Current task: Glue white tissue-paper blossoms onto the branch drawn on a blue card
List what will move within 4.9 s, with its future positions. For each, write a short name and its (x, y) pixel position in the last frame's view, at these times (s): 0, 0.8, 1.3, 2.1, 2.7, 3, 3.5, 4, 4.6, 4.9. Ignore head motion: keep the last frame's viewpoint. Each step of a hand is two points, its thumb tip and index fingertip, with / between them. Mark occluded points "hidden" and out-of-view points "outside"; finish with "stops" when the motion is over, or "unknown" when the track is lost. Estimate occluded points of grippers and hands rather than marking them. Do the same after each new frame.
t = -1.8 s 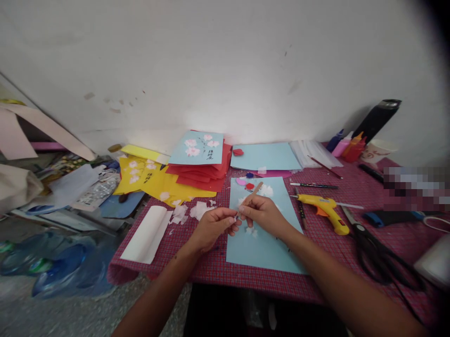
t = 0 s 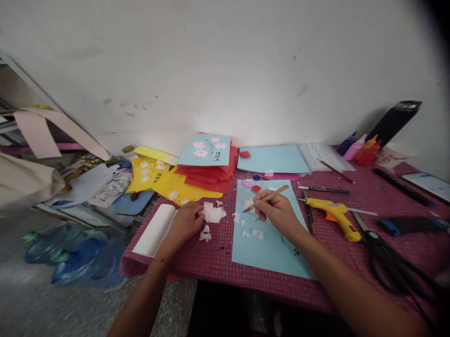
wooden-handled brush: (266, 198) (276, 196) (265, 207) (271, 201) (266, 205) (266, 203) (266, 203) (264, 198) stops
white tissue-paper piece: hidden (229, 208) (243, 212) (240, 208) (240, 207) (239, 207) (240, 208) (242, 210) stops
left hand: (202, 215)/(205, 214) (228, 206)/(230, 209) (249, 217)/(249, 217) (239, 206)/(237, 206) (238, 206)/(237, 206) (240, 212)/(239, 204) (242, 210)/(241, 207) (243, 211)/(244, 209) stops
right hand: (255, 200)/(257, 202) (261, 194)/(254, 192) (249, 209)/(251, 208) (261, 195)/(250, 195) (253, 201)/(247, 210) (255, 198)/(247, 203) (253, 199)/(246, 205) (250, 201)/(250, 210) (249, 205)/(247, 206) (249, 203)/(248, 204)

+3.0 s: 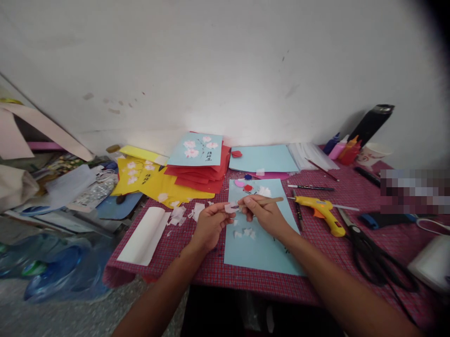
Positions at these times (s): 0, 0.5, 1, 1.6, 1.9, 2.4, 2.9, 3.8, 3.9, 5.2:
wooden-handled brush: (257, 203) (258, 203) (256, 198) (257, 201) (255, 199) (255, 200) (256, 201) (262, 196) stops
left hand: (232, 213)/(231, 205) (234, 211)/(233, 207) (235, 211)/(236, 210) (235, 211)/(235, 209) (235, 212)/(236, 211) (234, 213)/(235, 210) (232, 213)/(232, 211) (200, 205)/(205, 203) (200, 205)/(205, 204) (201, 209)/(205, 212)
right hand: (246, 199)/(239, 203) (244, 199)/(238, 206) (241, 202)/(242, 211) (241, 206)/(239, 206) (241, 204)/(240, 204) (241, 209)/(239, 206) (240, 204)/(241, 215) (250, 195)/(251, 204) (251, 194)/(252, 202) (250, 194)/(245, 199)

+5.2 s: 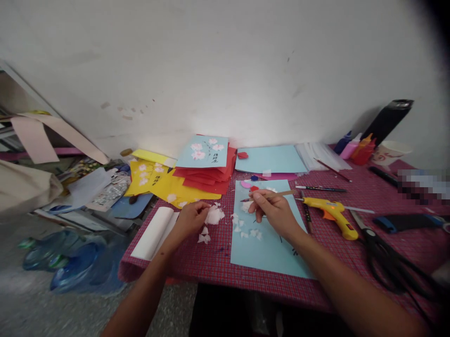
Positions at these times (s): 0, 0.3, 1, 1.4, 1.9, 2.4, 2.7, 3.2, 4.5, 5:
wooden-handled brush: (266, 197) (265, 208) (264, 209) (263, 209) (263, 209) (270, 204) (270, 207) (266, 209) (264, 208) (266, 205)
white tissue-paper piece: (213, 211) (224, 211) (240, 215) (239, 214) (240, 212) (249, 208) (248, 207) (245, 210) (238, 210) (239, 211)
white tissue-paper piece: hidden hidden hidden hidden hidden (236, 210) (225, 212) hidden hidden hidden
left hand: (208, 209)/(211, 212) (219, 211)/(219, 214) (242, 215)/(242, 221) (242, 215)/(239, 221) (242, 215)/(238, 219) (237, 212)/(237, 219) (224, 214)/(222, 222) (230, 217)/(229, 208) (241, 212)/(241, 209) (241, 215)/(242, 209)
right hand: (256, 195)/(250, 199) (247, 207)/(244, 204) (247, 210)/(249, 209) (245, 212)/(247, 209) (245, 212)/(249, 210) (252, 206)/(256, 204) (253, 206)/(256, 202) (249, 213)/(253, 208) (246, 209)/(246, 212) (248, 205)/(249, 211)

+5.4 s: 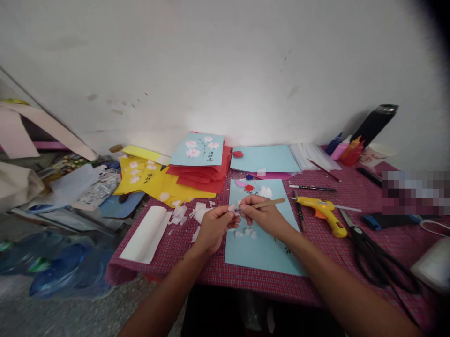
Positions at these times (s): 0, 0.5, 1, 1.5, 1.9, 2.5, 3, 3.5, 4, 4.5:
wooden-handled brush: (260, 205) (259, 204) (259, 202) (259, 201) (260, 201) (256, 200) (255, 200) (257, 200) (262, 195) (264, 193)
left hand: (236, 213)/(237, 209) (237, 213)/(238, 209) (228, 209)/(235, 208) (234, 217)/(235, 211) (237, 214)/(238, 214) (237, 214)/(237, 212) (237, 214)/(238, 212) (234, 212)/(235, 210) (232, 213)/(234, 211) (214, 217)/(220, 216)
right hand: (241, 206)/(243, 211) (242, 204)/(245, 208) (242, 203)/(244, 207) (243, 204)/(244, 206) (243, 206)/(244, 208) (242, 205)/(243, 210) (243, 204)/(246, 210) (241, 204)/(242, 213) (251, 193)/(251, 202) (253, 192)/(254, 200)

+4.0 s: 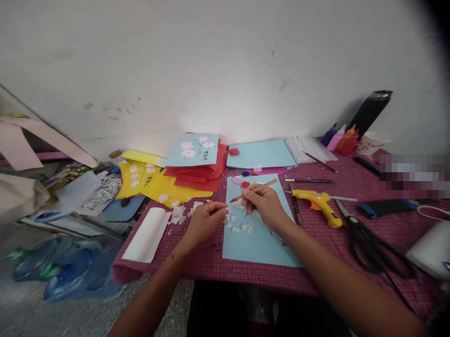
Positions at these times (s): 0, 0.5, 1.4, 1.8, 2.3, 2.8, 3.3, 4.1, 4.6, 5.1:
white tissue-paper piece: hidden hidden hidden hidden (211, 204) (225, 206) (225, 206) (227, 204) (230, 208) (230, 208)
left hand: (227, 210)/(229, 208) (211, 215)/(217, 213) (202, 215)/(203, 221) (200, 215)/(203, 220) (207, 203)/(208, 203) (222, 203)/(222, 203) (223, 205)/(221, 202) (225, 205)/(222, 202) (230, 210)/(228, 205) (230, 210)/(227, 206)
right hand: (243, 189)/(245, 198) (245, 188)/(247, 196) (242, 191)/(246, 199) (242, 191)/(246, 200) (242, 191)/(244, 200) (238, 193)/(239, 197) (238, 193)/(239, 197) (235, 198)/(236, 204) stops

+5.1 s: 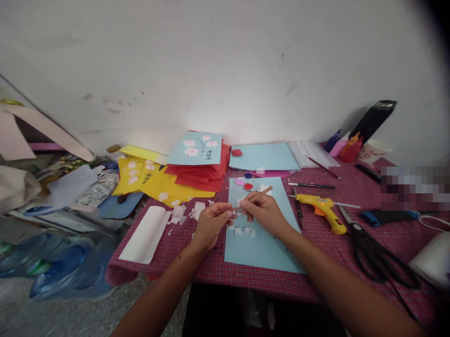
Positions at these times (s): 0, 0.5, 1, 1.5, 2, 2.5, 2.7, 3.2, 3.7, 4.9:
wooden-handled brush: (254, 198) (252, 199) (254, 198) (265, 190) (261, 192) (261, 192) (261, 193) (261, 193) (260, 193) (263, 201)
white tissue-paper piece: hidden hidden hidden hidden hidden hidden hidden hidden (208, 208) (241, 201)
left hand: (234, 212)/(231, 207) (232, 212)/(230, 208) (232, 211)/(231, 209) (222, 213)/(230, 209) (204, 216)/(207, 215) (202, 216)/(206, 221) (201, 214)/(203, 220) (202, 208)/(204, 212) (206, 207)/(207, 212) (240, 196)/(239, 204)
right hand: (240, 201)/(243, 208) (239, 203)/(241, 212) (242, 200)/(244, 211) (254, 189)/(258, 195) (250, 192)/(253, 198) (249, 193)/(253, 198) (249, 193)/(253, 199) (249, 194)/(252, 199) (250, 193)/(251, 197) (246, 198)/(248, 195)

